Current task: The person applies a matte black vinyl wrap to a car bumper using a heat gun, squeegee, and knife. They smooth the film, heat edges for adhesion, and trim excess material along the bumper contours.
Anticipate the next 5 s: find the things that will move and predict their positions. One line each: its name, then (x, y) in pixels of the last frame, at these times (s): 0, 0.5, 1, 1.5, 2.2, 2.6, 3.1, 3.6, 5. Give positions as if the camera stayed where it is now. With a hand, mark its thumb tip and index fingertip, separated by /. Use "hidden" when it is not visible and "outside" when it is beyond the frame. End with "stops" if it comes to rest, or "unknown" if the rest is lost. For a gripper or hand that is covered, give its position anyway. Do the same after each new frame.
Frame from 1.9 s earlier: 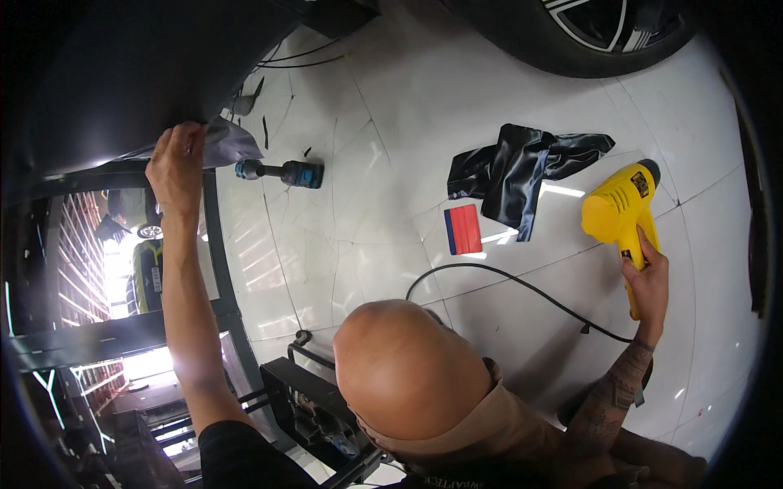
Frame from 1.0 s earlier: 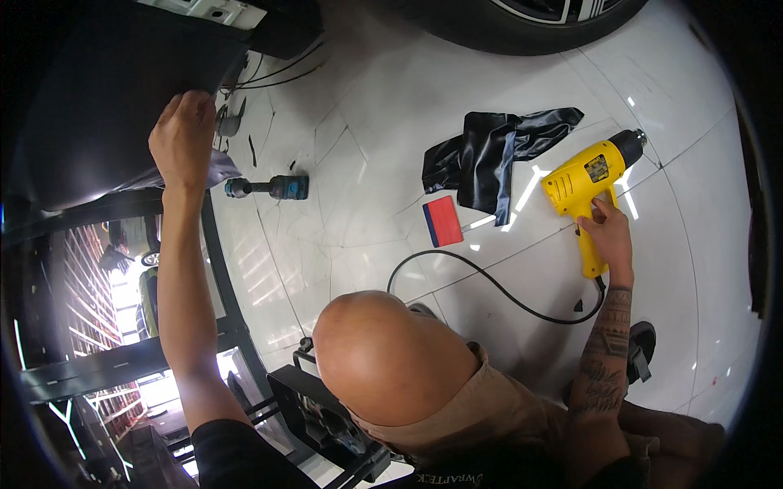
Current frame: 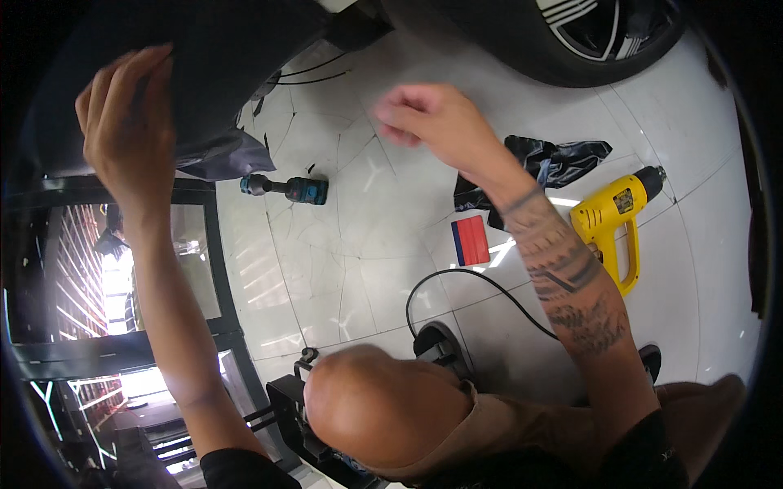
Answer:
left hand: (156, 71)/(162, 50) (182, 47)/(187, 33) (289, 55)/outside (177, 57)/(188, 16) unknown
right hand: (385, 112)/(380, 118) (296, 73)/(295, 69) (293, 68)/(285, 65) (304, 64)/(295, 63) (358, 99)/(347, 101) (361, 100)/(351, 103) (381, 104)/(371, 108) (398, 111)/(385, 116) (467, 218)/(467, 219)

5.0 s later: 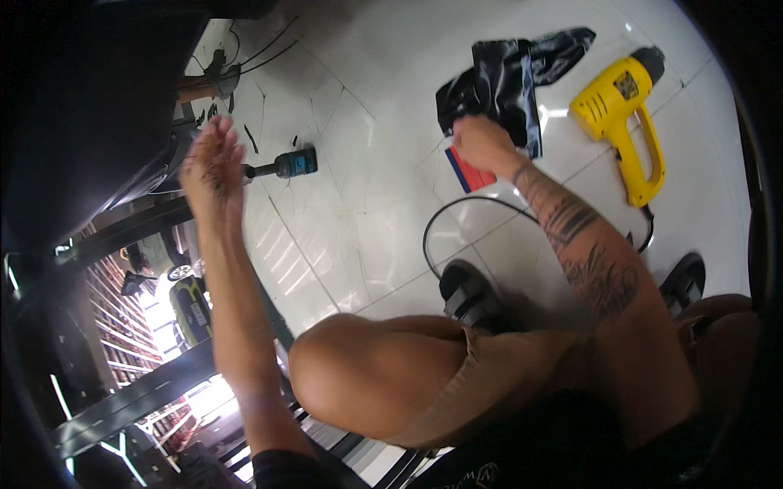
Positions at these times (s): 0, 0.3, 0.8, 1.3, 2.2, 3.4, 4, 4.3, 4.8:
yellow heat gun: (614, 104) (614, 104) (614, 104) (614, 104) (614, 104) (626, 78) (509, 113) (511, 91) (362, 155)
left hand: (207, 129)/(214, 119) (187, 111)/(184, 96) (189, 113)/(192, 104) (182, 103)/(179, 95) (195, 82)/(199, 71) (177, 96)/(176, 78) (192, 86)/(197, 83) (193, 78)/(197, 73) (183, 152)/(169, 150)
right hand: (461, 139)/(462, 140) (500, 144)/(503, 143) (601, 138)/(596, 131) (612, 143)/(605, 128) (618, 142)/(605, 122) (658, 139)/(661, 126) (606, 159)/(587, 120) (607, 140)/(588, 101) (482, 141)/(455, 117)

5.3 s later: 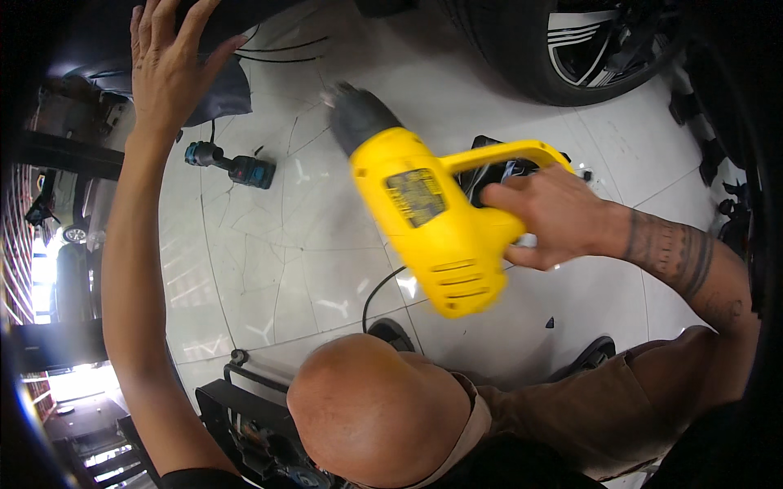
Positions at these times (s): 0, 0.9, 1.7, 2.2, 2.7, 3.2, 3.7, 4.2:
yellow heat gun: (422, 208) (596, 249) (570, 247) (478, 198) (479, 190) (538, 244) (558, 253) (564, 242)
left hand: (217, 42)/outside (251, 20)/outside (246, 15)/outside (243, 23)/outside unknown
right hand: (514, 240)/(500, 204) (623, 296)/(619, 270) (601, 298)/(602, 266) (547, 249)/(549, 210) (549, 247)/(544, 202) (591, 288)/(574, 256) (592, 300)/(585, 263) (604, 276)/(594, 244)

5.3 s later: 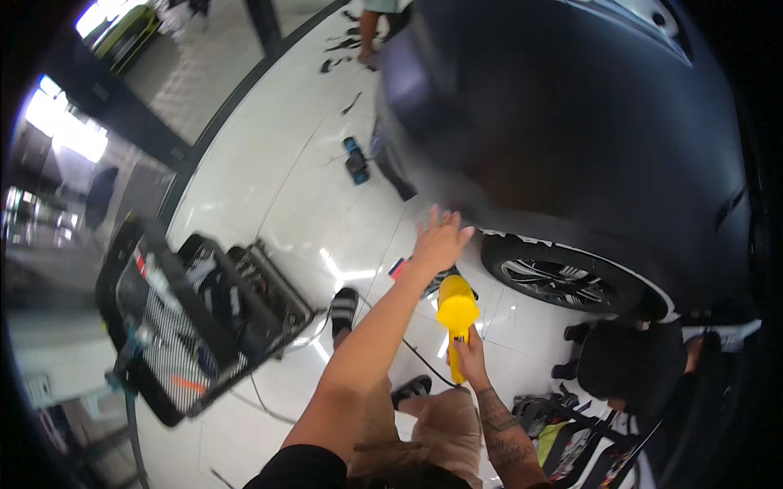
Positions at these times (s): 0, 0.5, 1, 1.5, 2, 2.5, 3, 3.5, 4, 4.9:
yellow heat gun: (458, 312) (413, 284) (334, 153) (295, 134) (259, 100) (207, 103) (113, 178) (118, 272) (135, 285) hidden
black rolling tool cart: (196, 318) (196, 318) (196, 318) (181, 305) (180, 314) (183, 315) (197, 321) stops
left hand: (466, 233)/(449, 209) (275, 353)/(257, 331) (261, 357)/(243, 341) (215, 289)/(193, 279) (170, 247)/(165, 255) (156, 235)/(150, 248) (191, 235)/(189, 237) (319, 170)/(326, 178) (303, 49)/(306, 51) (378, 48)/(391, 48)
right hand: (455, 342)/(457, 330) (412, 313)/(415, 303) (332, 178)/(336, 174) (303, 147)/(306, 148) (257, 124)/(266, 119) (206, 122)/(216, 111) (139, 146)/(120, 159) (125, 243)/(114, 266) (132, 263)/(128, 280) (376, 123)/(393, 123)

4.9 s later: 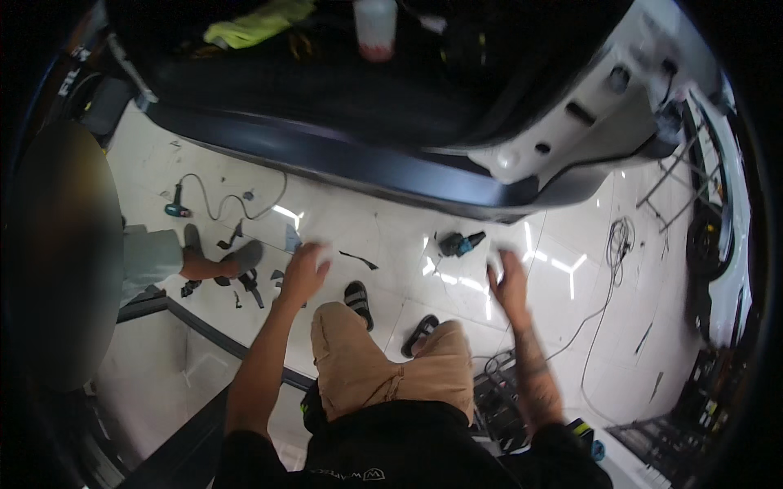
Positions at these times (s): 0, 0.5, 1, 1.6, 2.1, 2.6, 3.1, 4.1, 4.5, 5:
left hand: (329, 264)/(327, 246) (405, 186)/(417, 164) (453, 196)/(469, 175) (487, 197)/(493, 182) (492, 196)/(504, 188) (485, 195)/(508, 189) (475, 193)/(501, 186) (479, 191)/(497, 177) (490, 197)/(494, 182) (494, 199)/(495, 186)
right hand: (485, 268)/(490, 251) (459, 201)/(464, 187) (481, 205)/(489, 204) (539, 201)/(550, 203) (559, 198)/(571, 207) (500, 216)/(505, 213) (514, 208)/(502, 198) (558, 207)/(556, 195) (542, 207)/(556, 193) (495, 212)/(522, 201)

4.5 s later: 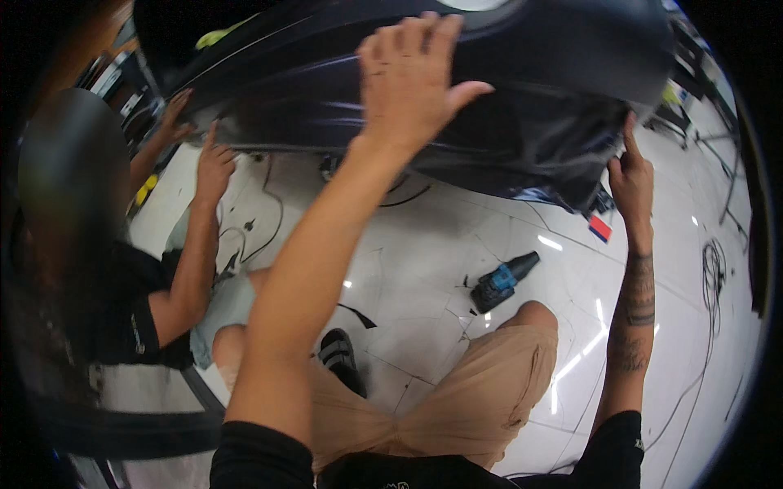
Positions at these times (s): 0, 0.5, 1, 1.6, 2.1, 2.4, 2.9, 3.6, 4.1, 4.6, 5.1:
slim silver utility knife: hidden hidden hidden hidden (617, 221) (617, 221) (617, 221) (617, 221) (617, 221) (624, 230) (680, 131)
left hand: (487, 89)/(457, 21) (500, 93)/(466, 32) (470, 90)/(457, 28) (440, 79)/(423, 23) (448, 81)/(429, 24) (451, 88)/(427, 25) (450, 88)/(431, 30) (464, 87)/(440, 35) (286, 133)/(242, 87) (367, 131)/(331, 94) (544, 114)/outside
right hand: (617, 159)/(627, 112) (535, 171)/(572, 120) (530, 210)/(533, 193) (576, 212)/(561, 181) (576, 212)/(571, 185) (587, 213)/(574, 180) (602, 217)/(585, 189) (634, 241)/(624, 246) (604, 226)/(612, 226) (619, 240)/(621, 239) (657, 138)/(651, 136)

